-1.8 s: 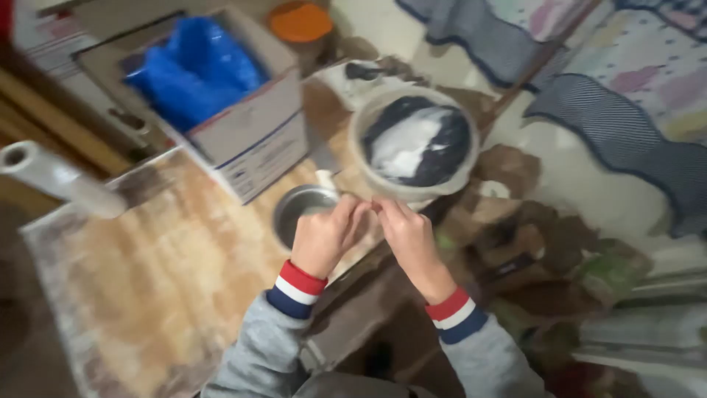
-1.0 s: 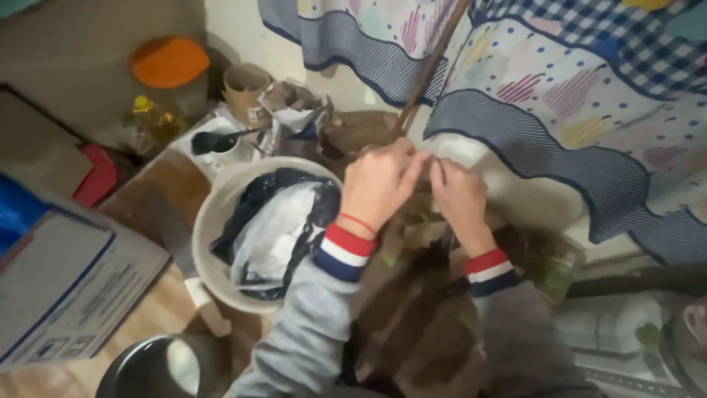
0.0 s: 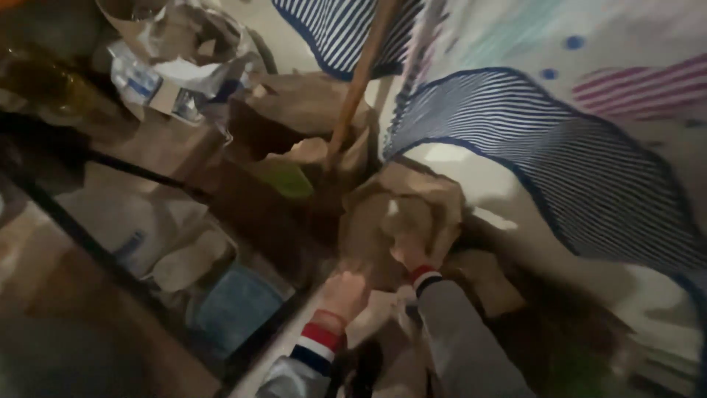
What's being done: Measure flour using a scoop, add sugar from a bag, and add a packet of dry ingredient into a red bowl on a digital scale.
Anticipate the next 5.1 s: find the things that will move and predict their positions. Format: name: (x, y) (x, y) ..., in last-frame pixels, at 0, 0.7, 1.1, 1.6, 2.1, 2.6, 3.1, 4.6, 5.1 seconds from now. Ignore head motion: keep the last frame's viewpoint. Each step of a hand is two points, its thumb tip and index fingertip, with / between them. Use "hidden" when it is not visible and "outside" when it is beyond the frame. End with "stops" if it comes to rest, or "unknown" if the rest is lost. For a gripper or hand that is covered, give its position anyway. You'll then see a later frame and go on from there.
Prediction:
green plastic scoop: hidden hidden hidden hidden hidden (391, 211) (396, 230) outside hidden
left hand: (364, 286)/(367, 274) (394, 316)/(375, 298) (399, 310)/(383, 291) (401, 322)/(390, 301) (405, 328)/(391, 303) (395, 326)/(381, 304) (390, 323)/(380, 286) outside outside
right hand: (393, 248)/(400, 248) (410, 246)/(412, 242) (396, 247)/(399, 229) (390, 245)/(397, 225) (379, 228)/(389, 214) (388, 240)/(397, 232) (401, 263)/(406, 255) outside unknown

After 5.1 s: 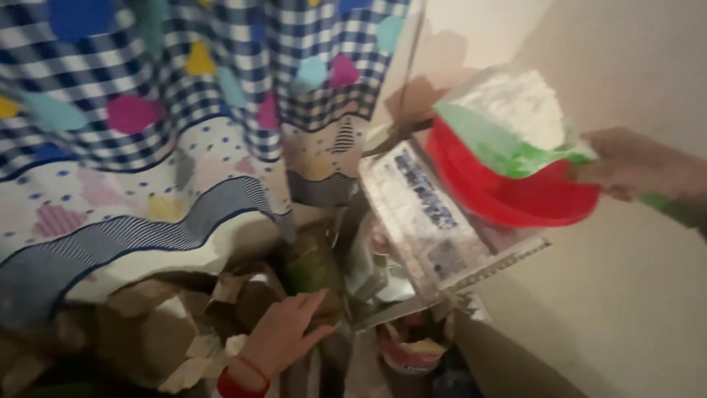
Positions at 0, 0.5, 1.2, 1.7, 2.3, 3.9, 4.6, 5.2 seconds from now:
green plastic scoop: (517, 130) (565, 169) (574, 167) (585, 159) (593, 149) hidden (233, 286) (197, 323)
left hand: (329, 328)/(323, 291) (377, 317)/(372, 277) (380, 313)/(373, 270) (380, 313)/(374, 271) (380, 311)/(372, 272) (339, 337)/(333, 296) outside outside
right hand: (567, 174)/(564, 173) (623, 169)/(622, 165) (640, 157)/(636, 146) (663, 158)/(648, 153) (680, 148)/(666, 141) unknown

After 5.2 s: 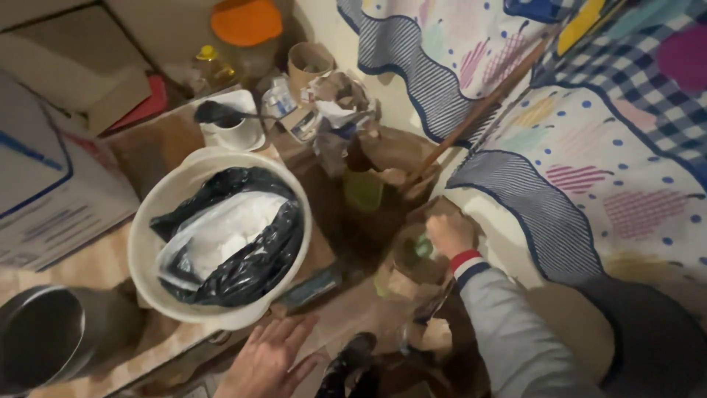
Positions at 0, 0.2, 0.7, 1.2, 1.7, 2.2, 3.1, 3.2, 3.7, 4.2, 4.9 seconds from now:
left hand: (317, 359)/(312, 314) (280, 338)/(274, 297) (275, 302)/(253, 282) (270, 319)/(257, 291) (217, 345)/(206, 305) (213, 353)/(202, 310) (659, 367)/(677, 327) outside outside outside outside
right hand: (432, 229)/(437, 233) (379, 199)/(396, 207) (252, 241)/(244, 241) (237, 235)/(228, 227) (242, 259)/(242, 254) (248, 237)/(253, 239) outside outside unknown

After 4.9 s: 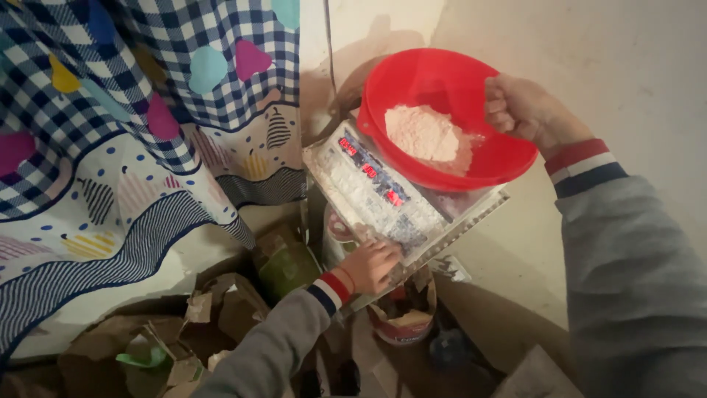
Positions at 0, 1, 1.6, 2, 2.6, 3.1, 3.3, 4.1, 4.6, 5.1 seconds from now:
left hand: (386, 278)/(399, 256) (386, 177)/(388, 158) (375, 171)/(378, 159) (365, 157)/(368, 143) (364, 156)/(365, 143) (377, 157)/(376, 146) (375, 156)/(374, 143) (375, 158)/(374, 146) (302, 271)/(296, 253) outside
right hand: (487, 83)/(502, 94) (448, 157)/(442, 159) (440, 101)/(441, 99) (432, 146)/(430, 152) (446, 112)/(443, 108) (400, 127)/(390, 131) (412, 141)/(407, 146) (466, 169)/(461, 173) (326, 157)/(324, 166) outside

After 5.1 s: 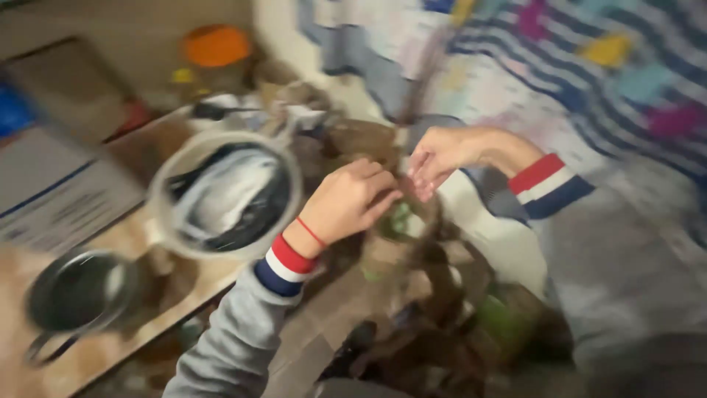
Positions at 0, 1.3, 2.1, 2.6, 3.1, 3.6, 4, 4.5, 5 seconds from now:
left hand: (394, 205)/(394, 200) (223, 197)/(221, 195) (243, 187)/(240, 186) (363, 174)/(376, 149) (690, 345)/outside outside outside outside outside
right hand: (418, 190)/(413, 194) (252, 217)/(252, 212) (255, 219)/(247, 207) (362, 216)/(354, 197) outside outside outside outside outside

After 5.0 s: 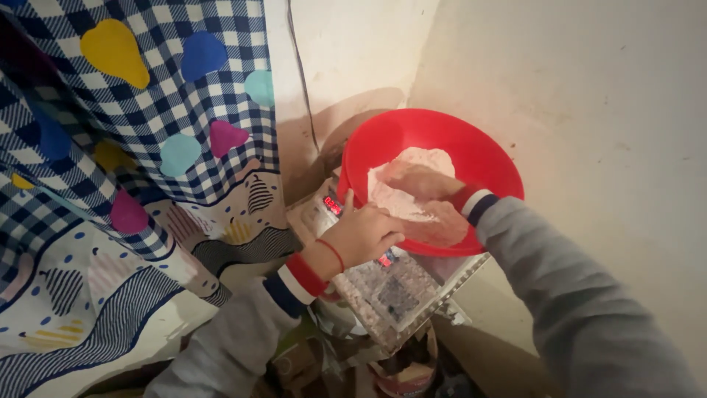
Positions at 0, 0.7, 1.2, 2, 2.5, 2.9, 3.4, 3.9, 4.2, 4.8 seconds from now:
left hand: (399, 239)/(404, 232) (397, 242)/(401, 231) (398, 243)/(401, 234) (396, 242)/(401, 233) (397, 245)/(398, 237) (366, 239)/(367, 228) (402, 193)/(415, 174) (381, 328)/(389, 297) (375, 337)/(378, 289) (382, 329)/(385, 289)
right hand: (398, 187)/(386, 179) (425, 183)/(411, 176) (404, 194)/(389, 182) (429, 205)/(414, 202) (404, 184)/(391, 179) (412, 171)/(407, 163) (415, 187)/(397, 170) (437, 190)/(429, 170) (447, 189)/(444, 173) (442, 193)/(439, 178)

